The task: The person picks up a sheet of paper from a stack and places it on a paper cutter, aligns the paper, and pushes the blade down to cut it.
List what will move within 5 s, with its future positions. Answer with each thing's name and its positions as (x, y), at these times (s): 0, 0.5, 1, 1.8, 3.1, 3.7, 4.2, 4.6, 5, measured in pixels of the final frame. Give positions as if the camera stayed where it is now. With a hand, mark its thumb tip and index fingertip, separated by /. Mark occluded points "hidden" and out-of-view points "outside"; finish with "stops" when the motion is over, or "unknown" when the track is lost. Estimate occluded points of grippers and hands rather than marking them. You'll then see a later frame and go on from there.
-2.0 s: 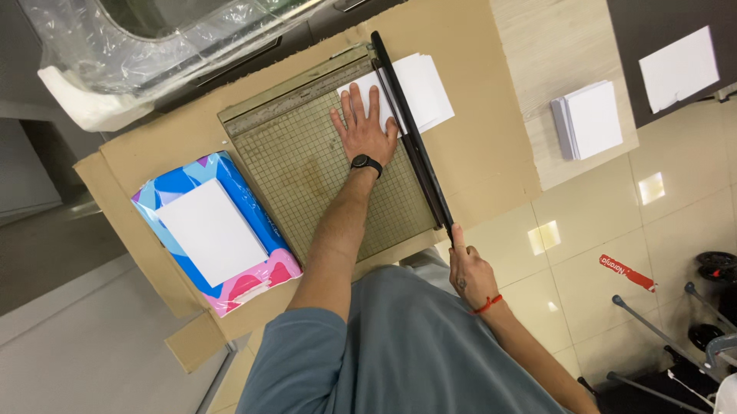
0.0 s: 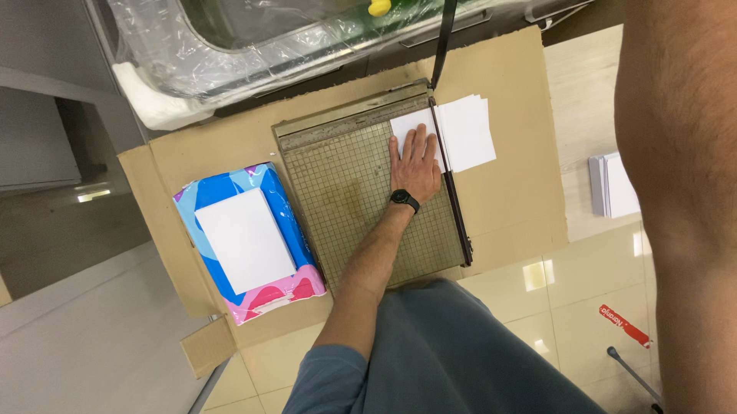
bunch of small cut white sheets: (451, 133) (452, 134) (459, 137) (458, 144) (510, 241) (535, 273) (508, 242) (497, 235) (452, 256)
left hand: (436, 159)/(434, 133) (436, 159)/(435, 133) (439, 163)/(438, 136) (447, 177)/(442, 144) (487, 240)/(495, 211) (536, 322)/(541, 322) (568, 378)/(563, 376) (549, 360)/(545, 350) (432, 251)/(415, 216)

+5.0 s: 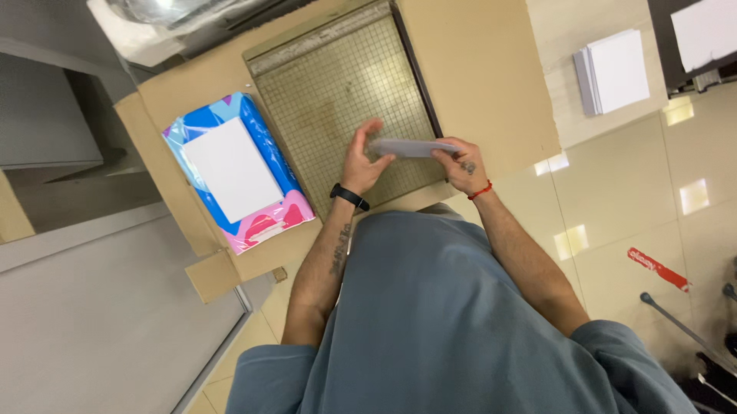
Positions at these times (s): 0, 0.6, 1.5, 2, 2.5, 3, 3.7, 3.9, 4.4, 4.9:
bunch of small cut white sheets: (412, 148) (382, 142) (419, 144) (617, 103) (614, 77) (611, 77) (605, 71) stops
left hand: (395, 150)/(372, 113) (368, 143)/(368, 136) (399, 149)/(393, 129) (407, 212)/(405, 204) (417, 294)/(410, 301) (435, 285)/(428, 290) (407, 277)/(404, 276) (396, 280)/(396, 278) (357, 290)/(360, 289) (295, 264)/(296, 258)
right hand: (432, 149)/(432, 141) (396, 136)/(391, 131) (443, 156)/(447, 157) (602, 130)/(604, 136) (611, 102)/(610, 108) (616, 104)/(605, 111) (587, 111)/(582, 123) (542, 106)/(543, 121) (341, 181)/(355, 190) (268, 213)/(256, 200)

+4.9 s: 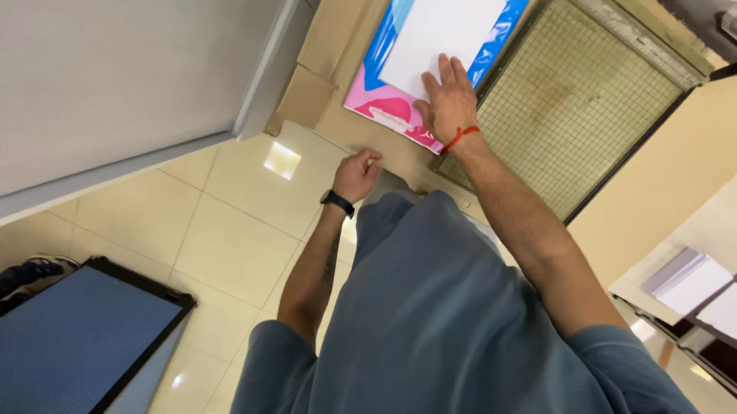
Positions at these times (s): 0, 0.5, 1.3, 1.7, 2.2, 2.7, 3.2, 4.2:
left hand: (378, 164)/(381, 159) (379, 125)/(385, 122) (393, 84)/(379, 59) (393, 84)/(381, 61) (400, 68)/(402, 70) (401, 66)/(404, 68) (402, 64)/(403, 69) (390, 71)/(385, 55)
right hand: (418, 102)/(425, 81) (422, 92)/(431, 69) (413, 87)/(435, 64) (414, 85)/(439, 62) (414, 82)/(442, 64) (413, 80)/(442, 62) (415, 75)/(441, 61) (420, 64)/(435, 54)

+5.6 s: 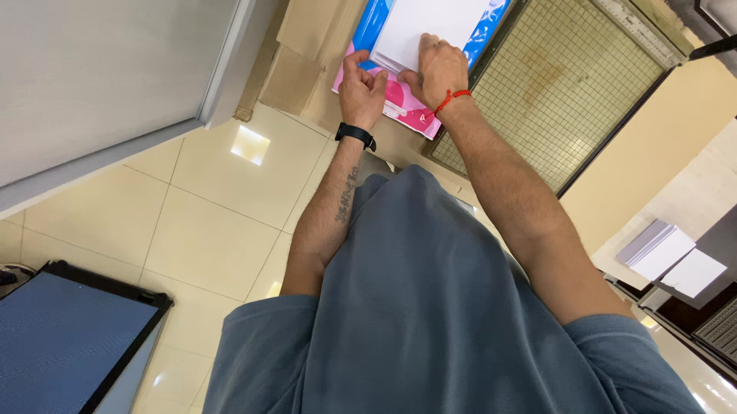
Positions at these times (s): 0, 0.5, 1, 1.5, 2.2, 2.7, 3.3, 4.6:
left hand: (384, 71)/(367, 52) (389, 76)/(396, 50) (391, 62)/(394, 66) (393, 62)/(392, 73) (395, 62)/(396, 63) (396, 62)/(396, 61) (395, 63)/(396, 63) (390, 66)/(393, 75)
right hand: (398, 73)/(427, 47) (409, 72)/(418, 57) (400, 75)/(417, 61) (397, 75)/(420, 57) (407, 66)/(420, 49) (403, 68)/(424, 57) stops

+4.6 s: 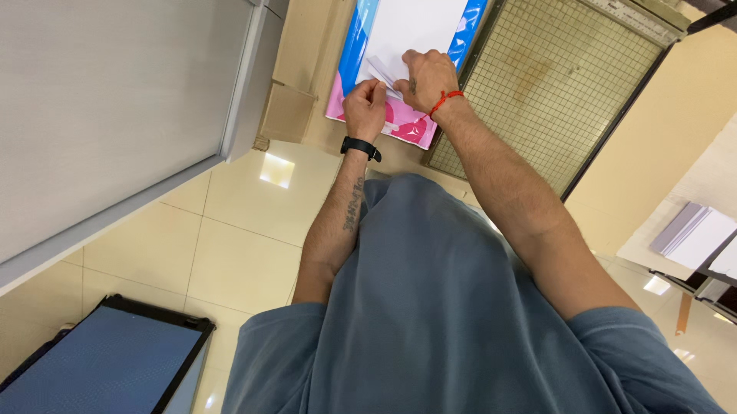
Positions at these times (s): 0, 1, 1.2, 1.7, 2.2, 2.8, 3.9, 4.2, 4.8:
large white paper sheets: (415, 30) (417, 29) (416, 28) (416, 24) (418, 20) (426, 24) (528, 170) (541, 162) (532, 157)
left hand: (381, 83)/(386, 91) (381, 75)/(382, 75) (382, 74)/(383, 88) (386, 69)/(383, 83) (391, 66)/(383, 81) (392, 101)/(386, 74) (492, 151)/(502, 143) (509, 146)/(515, 142) (514, 151)/(510, 141)
right hand: (393, 83)/(413, 71) (415, 73)/(402, 69) (396, 88)/(396, 72) (388, 85)/(403, 78) (391, 84)/(402, 73) (414, 76)/(415, 79) (546, 186)/(558, 176) (558, 179)/(562, 173) (547, 182)/(551, 179)

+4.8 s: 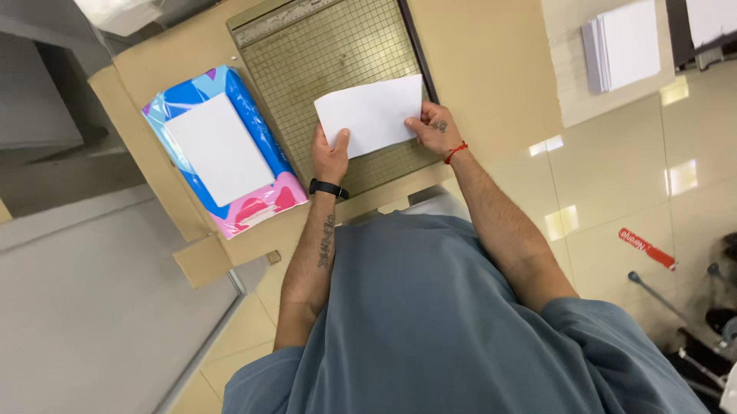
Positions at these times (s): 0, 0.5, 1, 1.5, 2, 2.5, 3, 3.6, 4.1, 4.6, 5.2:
paper cutter's black blade arm: outside outside outside outside outside outside outside outside outside outside (427, 64)
large white paper sheets: (370, 115) (382, 121) (415, 47) (416, 29) (413, 29) (407, 31) stops
left hand: (345, 127)/(339, 122) (362, 137)/(340, 134) (387, 71)/(375, 42) (398, 50)/(385, 22) (401, 48)/(382, 19) (399, 44)/(382, 16) (408, 36)/(384, 13) (404, 41)/(380, 11) (402, 41)/(379, 11) (400, 43)/(377, 11) (402, 47)/(385, 12)
right hand: (406, 117)/(407, 112) (431, 100)/(429, 100) (446, 47)/(456, 48) (450, 29)/(458, 30) (446, 24)/(452, 28) (452, 40)/(453, 43) outside outside outside unknown

